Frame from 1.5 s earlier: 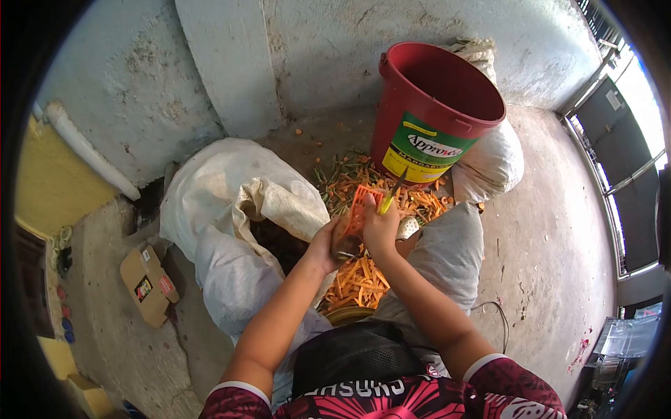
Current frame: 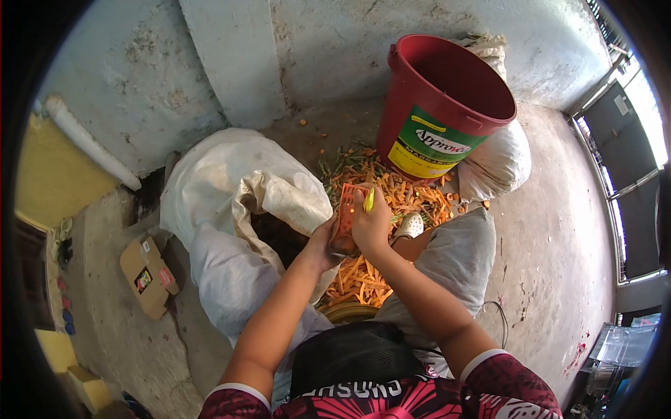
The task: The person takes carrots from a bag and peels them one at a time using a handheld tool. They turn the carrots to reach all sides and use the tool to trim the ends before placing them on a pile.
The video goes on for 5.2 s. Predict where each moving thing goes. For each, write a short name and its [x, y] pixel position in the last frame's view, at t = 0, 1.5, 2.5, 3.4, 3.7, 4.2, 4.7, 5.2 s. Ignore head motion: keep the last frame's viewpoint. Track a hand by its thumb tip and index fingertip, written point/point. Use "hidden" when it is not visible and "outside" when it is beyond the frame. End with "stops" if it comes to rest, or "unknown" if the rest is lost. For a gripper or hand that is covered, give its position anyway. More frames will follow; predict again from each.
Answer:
orange plastic peeler: [347, 213] [413, 176] [349, 208] [372, 184] [394, 176] [353, 202] [345, 211] [384, 177]
yellow-handled knife: [370, 193] [439, 170] [376, 180] [393, 166] [420, 161] [381, 185] [366, 193] [407, 165]
left hand: [338, 217]/[355, 216] [343, 226]/[360, 239] [329, 211]/[345, 211] [345, 220]/[359, 229] [344, 221]/[359, 233] [333, 212]/[351, 215] [336, 216]/[354, 218] [343, 220]/[358, 230]
right hand: [357, 192]/[361, 188] [426, 168]/[421, 172] [354, 190]/[353, 192] [382, 173]/[386, 175] [408, 166]/[408, 171] [364, 187]/[364, 184] [359, 195]/[366, 186] [397, 165]/[401, 165]

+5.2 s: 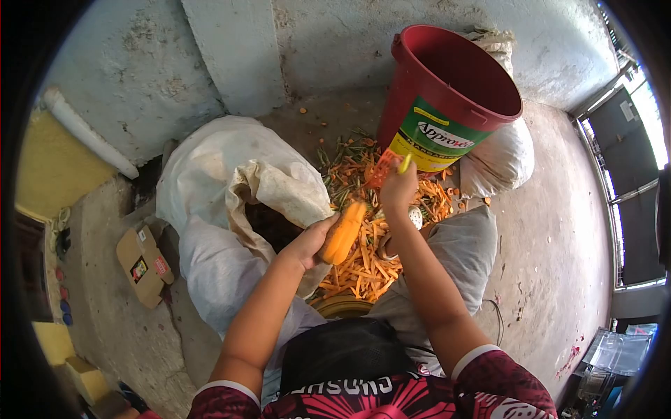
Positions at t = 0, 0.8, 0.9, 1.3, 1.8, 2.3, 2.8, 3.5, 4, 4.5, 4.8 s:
short thick carrot: [344, 233] [335, 230] [333, 229] [335, 238] [347, 234] [335, 234] [339, 234] [332, 229] [334, 233] [341, 235] [331, 226]
orange plastic peeler: [383, 170] [351, 198] [352, 197] [340, 206] [394, 164] [338, 206] [357, 181] [344, 201] [338, 199] [395, 152] [366, 174]
yellow-handled knife: [407, 158] [380, 183] [381, 182] [360, 190] [419, 149] [363, 189] [382, 162] [371, 186] [361, 176] [420, 143] [394, 160]
left hand: [338, 213]/[354, 224] [331, 205]/[350, 212] [329, 206]/[348, 211] [332, 211]/[349, 212] [339, 216]/[356, 228] [328, 205]/[347, 209] [334, 207]/[353, 219] [328, 200]/[346, 203] [329, 202]/[347, 210] [332, 214]/[350, 224] [324, 205]/[342, 212]
right hand: [397, 158]/[401, 158] [360, 180]/[365, 177] [361, 181]/[365, 178] [350, 193]/[359, 181] [408, 150]/[409, 154] [349, 187]/[353, 179] [368, 168]/[376, 163] [357, 183]/[363, 177] [351, 183]/[360, 173] [409, 141]/[409, 145] [376, 162]/[376, 161]

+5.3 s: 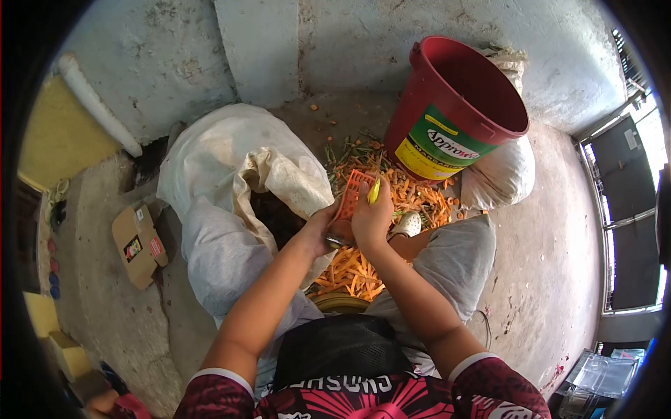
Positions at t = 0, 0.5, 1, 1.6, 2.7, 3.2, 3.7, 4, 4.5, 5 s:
short thick carrot: [340, 229] [356, 236] [342, 225] [342, 226] [338, 229] [346, 228] [338, 216] [338, 223] [345, 231] [341, 221]
orange plastic peeler: [351, 198] [408, 159] [358, 190] [351, 193] [349, 198] [375, 176] [389, 174] [350, 198] [375, 180] [369, 184]
yellow-handled knife: [375, 185] [428, 155] [386, 183] [377, 178] [376, 184] [397, 164] [422, 167] [377, 184] [400, 170] [401, 174]
left hand: [340, 201]/[355, 206] [355, 216]/[370, 228] [341, 199]/[358, 205] [341, 192]/[359, 200] [338, 198]/[355, 203] [344, 202]/[360, 217] [334, 191]/[351, 202] [335, 197]/[352, 201] [346, 204]/[359, 218] [339, 196]/[355, 208]
right hand: [363, 184]/[372, 175] [423, 152]/[430, 150] [371, 179]/[375, 172] [366, 179]/[375, 173] [361, 182]/[366, 177] [386, 168]/[396, 161] [402, 163]/[402, 164] [363, 181]/[367, 176] [388, 169]/[394, 167] [383, 172]/[382, 172]

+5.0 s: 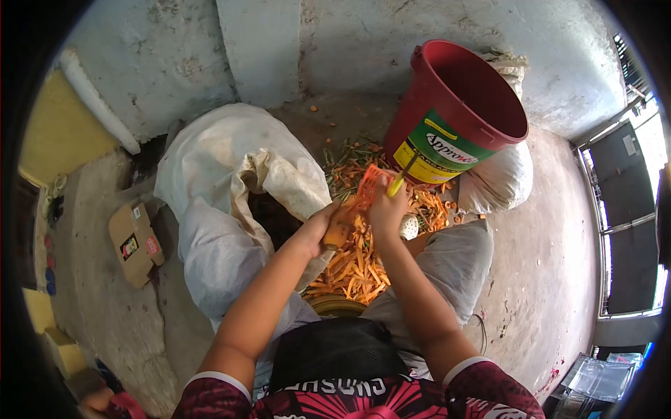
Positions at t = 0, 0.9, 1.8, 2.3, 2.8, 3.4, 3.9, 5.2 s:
short thick carrot: [340, 224] [340, 219] [354, 215] [344, 214] [344, 222] [346, 216] [352, 224] [345, 241]
orange plastic peeler: [368, 188] [394, 185] [368, 259] [357, 246] [369, 239] [365, 258] [368, 257] [371, 245]
yellow-handled knife: [401, 178] [422, 171] [368, 232] [377, 205] [374, 209] [367, 229] [369, 226] [375, 212]
left hand: [337, 199]/[353, 211] [355, 218]/[350, 207] [366, 231]/[364, 218] [343, 224]/[339, 206] [344, 241]/[337, 220] [346, 234]/[336, 218] [351, 244]/[345, 224] [341, 246]/[332, 222]
right hand: [383, 176]/[382, 176] [406, 171]/[404, 170] [364, 247]/[368, 249] [356, 222]/[349, 219] [370, 224]/[365, 213] [364, 238]/[369, 238] [368, 235]/[370, 233] [365, 227]/[361, 235]

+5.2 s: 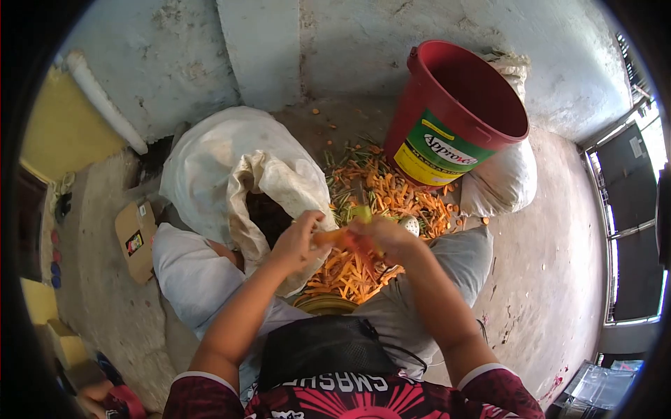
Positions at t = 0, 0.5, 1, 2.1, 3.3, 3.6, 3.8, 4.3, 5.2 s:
short thick carrot: [333, 239] [485, 112] hidden hidden hidden hidden hidden hidden hidden
long tapered carrot: hidden hidden hidden hidden [287, 224] [273, 215] [260, 184] [317, 197] [320, 192]
orange plastic peeler: [360, 243] [461, 142] [402, 167] [390, 151] [394, 157] [400, 171] [408, 191] [356, 248] [373, 234]
yellow-handled knife: [364, 211] [498, 128] [419, 140] [409, 130] [409, 142] [416, 153] [425, 172] [372, 223] [399, 210]
left hand: [328, 243]/[321, 220] [270, 238]/[267, 235] [280, 226]/[277, 222] unknown
right hand: [353, 225]/[350, 233] [474, 125]/[462, 121] [406, 145]/[400, 149] [395, 135]/[392, 138] [395, 138]/[393, 143] [401, 152]/[399, 157] [412, 169]/[409, 174] [360, 232]/[356, 235] [381, 217]/[376, 220]

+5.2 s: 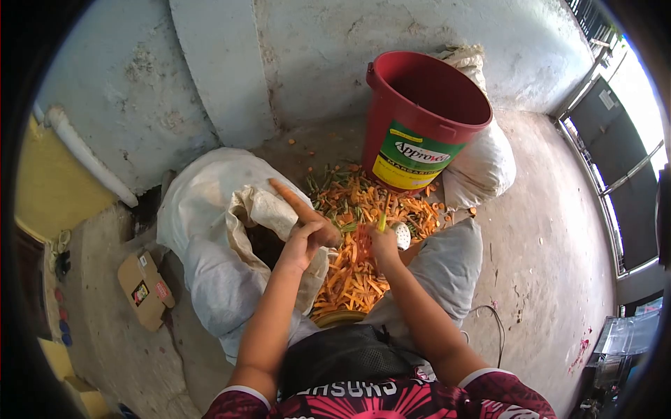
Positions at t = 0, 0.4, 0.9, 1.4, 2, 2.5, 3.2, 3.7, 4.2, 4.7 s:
long tapered carrot: [307, 214] [335, 229] [338, 241] [345, 241] [332, 255] [345, 246] [332, 256] [326, 248] [333, 239] [328, 253]
orange plastic peeler: [364, 243] [354, 223] [340, 224] [386, 165] [331, 227] [374, 178] [330, 227] [325, 215] [392, 169] [328, 225]
yellow-handled knife: [383, 217] [375, 209] [359, 198] [404, 147] [354, 206] [390, 160] [350, 204] [340, 187] [414, 149] [348, 209]
left hand: [318, 220]/[319, 214] [329, 227]/[346, 229] [334, 229]/[348, 232] [335, 235]/[348, 244] [327, 226]/[342, 228] [338, 236]/[350, 247] [327, 226]/[342, 229] [322, 219]/[339, 226] [326, 229]/[340, 237] [321, 223]/[337, 226]
right hand: [367, 226]/[364, 230] [355, 209]/[357, 211] [349, 205]/[355, 209] [396, 152]/[403, 155] [340, 205]/[343, 206] [385, 169]/[392, 165] [340, 207]/[344, 204] [335, 192]/[342, 197] [400, 157]/[405, 157] [335, 208]/[342, 203]

